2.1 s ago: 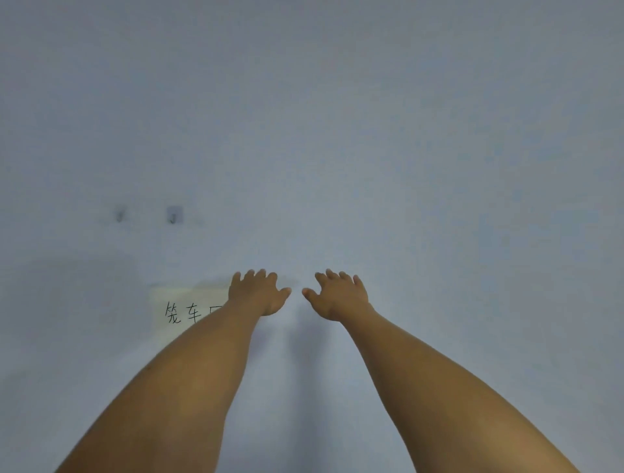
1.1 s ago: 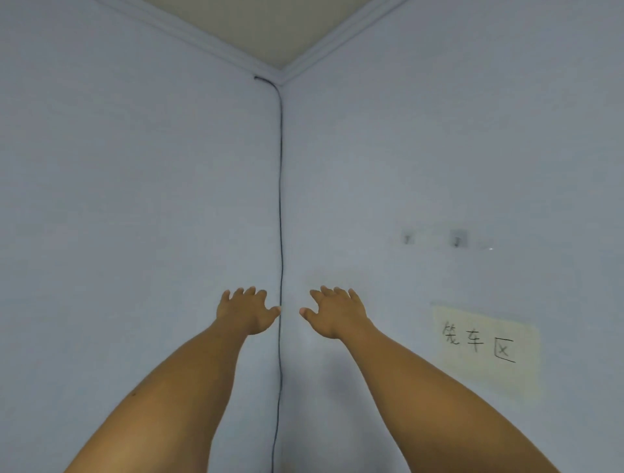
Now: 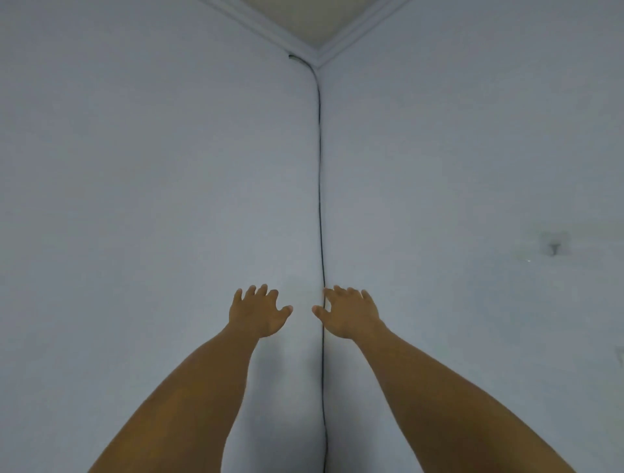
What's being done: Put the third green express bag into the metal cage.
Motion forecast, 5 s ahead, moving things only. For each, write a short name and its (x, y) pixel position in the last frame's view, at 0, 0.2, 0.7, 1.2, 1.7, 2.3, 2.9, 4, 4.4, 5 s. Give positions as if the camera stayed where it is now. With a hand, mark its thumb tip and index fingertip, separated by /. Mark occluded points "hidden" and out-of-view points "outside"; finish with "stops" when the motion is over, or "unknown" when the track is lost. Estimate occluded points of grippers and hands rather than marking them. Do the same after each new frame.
green plastic express bag: hidden hidden hidden hidden outside outside outside outside (415, 386) (408, 282)
left hand: (288, 304)/(272, 289) (359, 299)/(344, 285) (475, 307)/(463, 290) (475, 390)/(463, 373) outside outside outside outside (420, 389)/(412, 372) (430, 283)/(423, 274)
right hand: (314, 305)/(325, 287) (380, 304)/(393, 288) (503, 312)/(529, 298) (495, 398)/(521, 394) outside outside outside outside (453, 401)/(487, 409) (467, 288)/(507, 286)

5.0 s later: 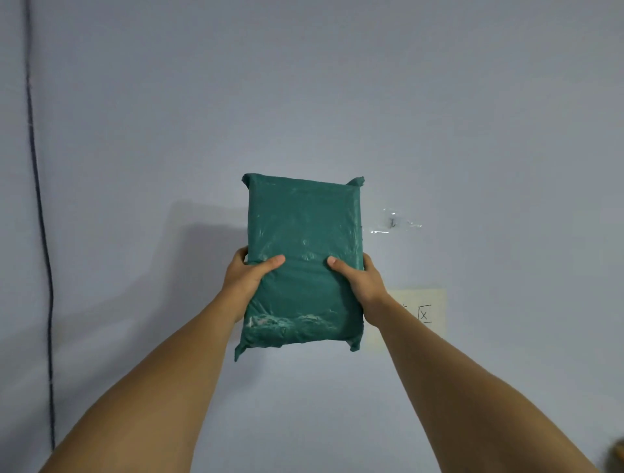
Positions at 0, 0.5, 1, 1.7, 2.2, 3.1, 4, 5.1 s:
green plastic express bag: (303, 261) (515, 266) outside hidden outside outside outside outside
left hand: (285, 258)/(262, 248) (473, 256)/(440, 242) outside outside outside outside outside outside
right hand: (327, 260)/(344, 254) (546, 263)/(570, 258) outside unknown

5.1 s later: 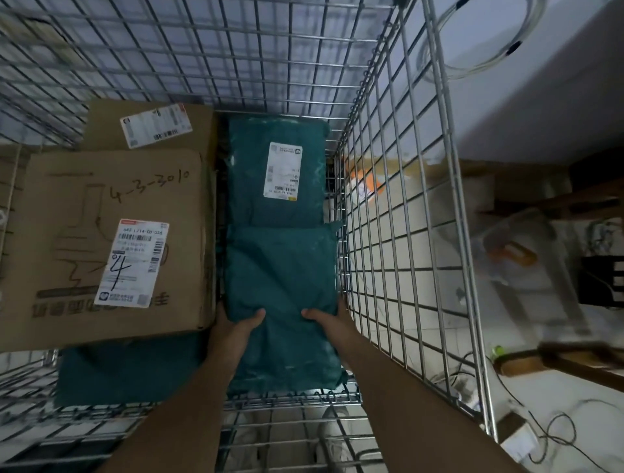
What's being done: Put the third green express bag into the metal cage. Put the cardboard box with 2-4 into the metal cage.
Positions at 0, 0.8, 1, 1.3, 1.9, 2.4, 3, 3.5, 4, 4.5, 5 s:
left hand: (270, 304)/(236, 293) (279, 314)/(253, 315) (304, 278)/(295, 272) unknown
right hand: (294, 312)/(319, 290) (306, 304)/(319, 291) (320, 272)/(336, 260) unknown

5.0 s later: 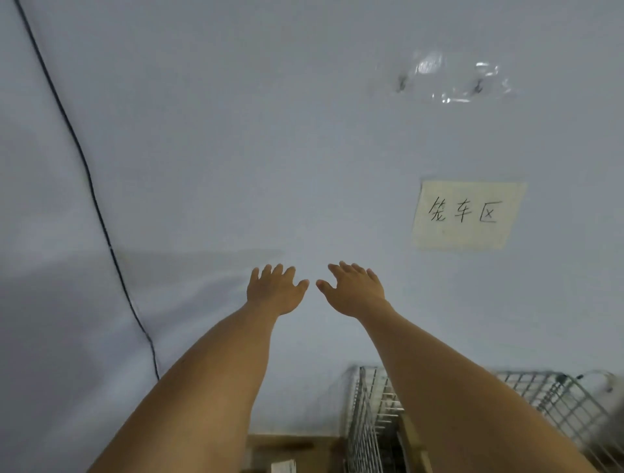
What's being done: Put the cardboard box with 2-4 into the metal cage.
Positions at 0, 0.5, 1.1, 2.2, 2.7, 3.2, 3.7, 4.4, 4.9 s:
cardboard box marked 2-4: (297, 466) (297, 466) outside outside (286, 428) (287, 356) (331, 239) hidden hidden
left hand: (305, 273)/(291, 261) (291, 440)/(285, 451) outside outside (262, 424)/(262, 428) (259, 351)/(255, 351) (286, 230)/(276, 225) unknown
right hand: (320, 273)/(332, 258) (312, 429)/(321, 434) outside outside (309, 423)/(307, 434) (313, 346)/(319, 346) (380, 232)/(378, 240) unknown

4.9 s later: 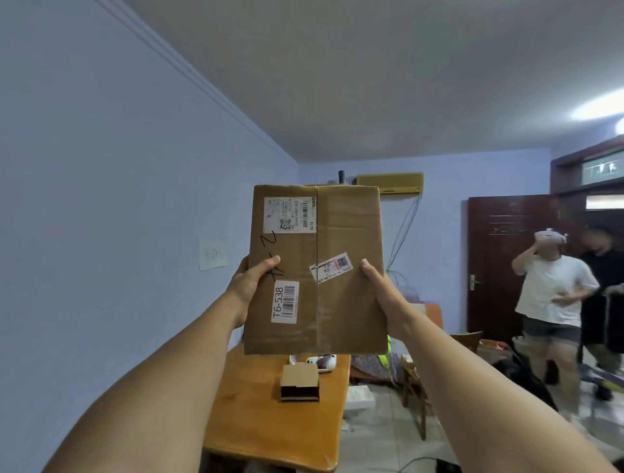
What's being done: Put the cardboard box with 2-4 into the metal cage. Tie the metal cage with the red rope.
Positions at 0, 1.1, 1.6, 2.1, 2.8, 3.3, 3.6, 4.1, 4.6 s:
cardboard box marked 2-4: (316, 270) (198, 282) (102, 397) outside outside outside outside outside outside
left hand: (277, 257)/(270, 259) (124, 299)/(104, 302) (46, 428)/(8, 451) outside outside outside outside outside outside
right hand: (356, 258)/(354, 271) (182, 285)/(170, 296) (113, 386)/(101, 404) outside outside outside outside outside outside

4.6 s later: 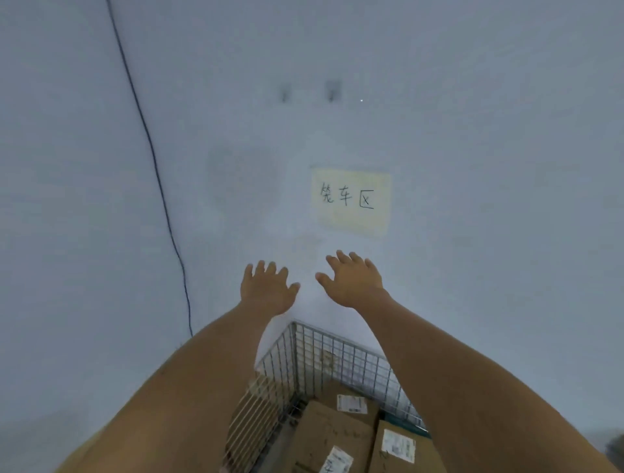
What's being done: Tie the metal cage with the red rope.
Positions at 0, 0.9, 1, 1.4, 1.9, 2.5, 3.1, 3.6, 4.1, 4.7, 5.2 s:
red rope: (227, 456) (227, 456) (227, 456) (227, 456) (227, 456) (227, 456) (230, 459) (226, 467) (234, 461) (237, 459) (208, 442)
left hand: (296, 279)/(282, 264) (144, 256)/(140, 245) (154, 241)/(151, 230) (201, 200)/(203, 190) (213, 210)/(224, 198) (214, 347)/(223, 341) (216, 420)/(218, 421) (209, 423)/(208, 422) (206, 428)/(208, 422) (202, 435)/(205, 423) (208, 383)/(208, 376)
right hand: (318, 271)/(330, 254) (162, 246)/(181, 232) (172, 234)/(192, 221) (213, 203)/(237, 193) (214, 210)/(243, 201) (220, 341)/(243, 339) (220, 412)/(228, 423) (217, 421)/(220, 429) (211, 429)/(215, 429) (208, 424)/(214, 421) (213, 376)/(210, 389)

